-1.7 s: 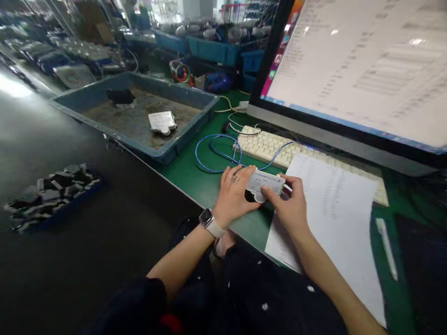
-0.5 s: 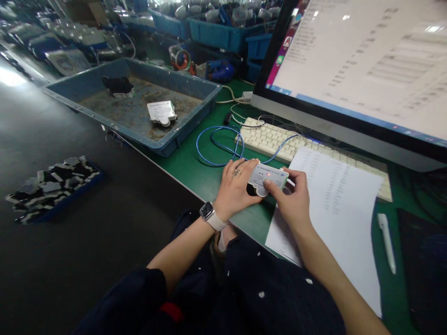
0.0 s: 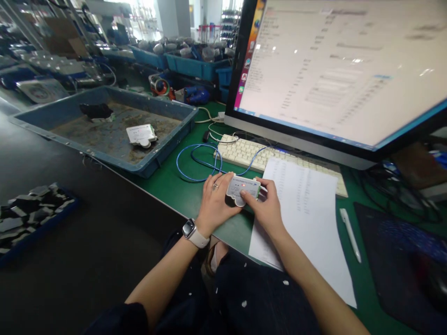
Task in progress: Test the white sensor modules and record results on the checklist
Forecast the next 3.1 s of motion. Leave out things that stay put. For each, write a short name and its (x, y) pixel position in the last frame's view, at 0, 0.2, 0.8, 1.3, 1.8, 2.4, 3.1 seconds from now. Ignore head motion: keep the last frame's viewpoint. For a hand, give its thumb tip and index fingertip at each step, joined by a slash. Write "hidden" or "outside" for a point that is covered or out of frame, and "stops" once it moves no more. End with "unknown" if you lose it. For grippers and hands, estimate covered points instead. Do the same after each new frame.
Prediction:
blue test probe with cable: hidden hidden hidden hidden hidden (213, 188) (213, 165)
left hand: (240, 203)/(234, 175) (239, 202)/(234, 175) (236, 200)/(233, 173) (236, 199)/(234, 173) (235, 199)/(234, 173) (211, 195)/(205, 180) (215, 168)/(211, 159)
right hand: (244, 191)/(255, 182) (244, 191)/(254, 181) (244, 190)/(254, 181) (244, 190)/(254, 181) (244, 191)/(254, 181) (256, 185)/(253, 180) (253, 185)/(253, 181)

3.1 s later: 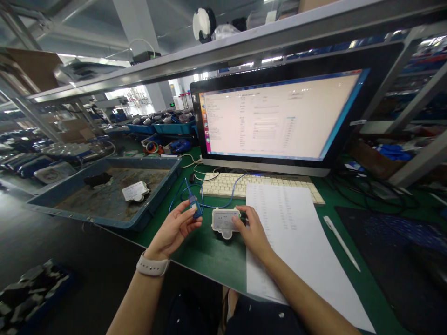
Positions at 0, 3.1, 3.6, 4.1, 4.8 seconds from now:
blue test probe with cable: (195, 207) (218, 218) (219, 218) (191, 220) (195, 232)
white pen: (342, 242) (342, 242) (342, 242) (342, 242) (372, 236)
left hand: (196, 210)/(193, 202) (215, 224)/(221, 214) (215, 224)/(221, 214) (194, 221)/(191, 210) (245, 275)/(254, 267)

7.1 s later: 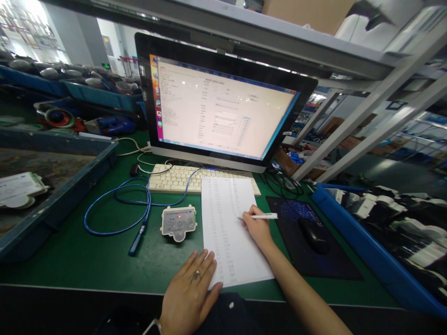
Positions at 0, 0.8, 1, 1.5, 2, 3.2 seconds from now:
white pen: (259, 216) (269, 217) (269, 217) (266, 212) (263, 215) (262, 215)
right hand: (245, 215)/(250, 221) (251, 208)/(255, 219) (250, 208)/(255, 218) (249, 207)/(252, 211) (249, 214)/(254, 220) (250, 214)/(256, 220)

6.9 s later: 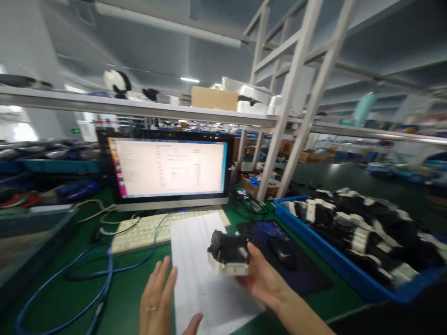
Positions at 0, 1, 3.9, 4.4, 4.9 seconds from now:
white and black sensor module: (229, 253) (137, 286) stops
right hand: (247, 242)/(234, 246) (143, 285)/(147, 260) (135, 295)/(146, 259) stops

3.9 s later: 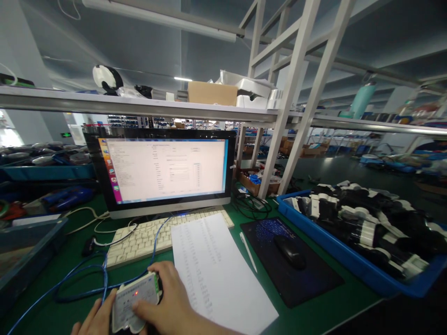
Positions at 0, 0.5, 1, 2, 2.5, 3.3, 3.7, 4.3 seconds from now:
blue test probe with cable: outside outside outside outside outside outside outside (113, 300)
right hand: (137, 316)/(148, 273) (138, 315)/(147, 274) (140, 314)/(149, 273) (143, 304)/(149, 274) (144, 302)/(149, 275) (143, 302)/(150, 275) (148, 290)/(150, 274) (151, 285)/(149, 274)

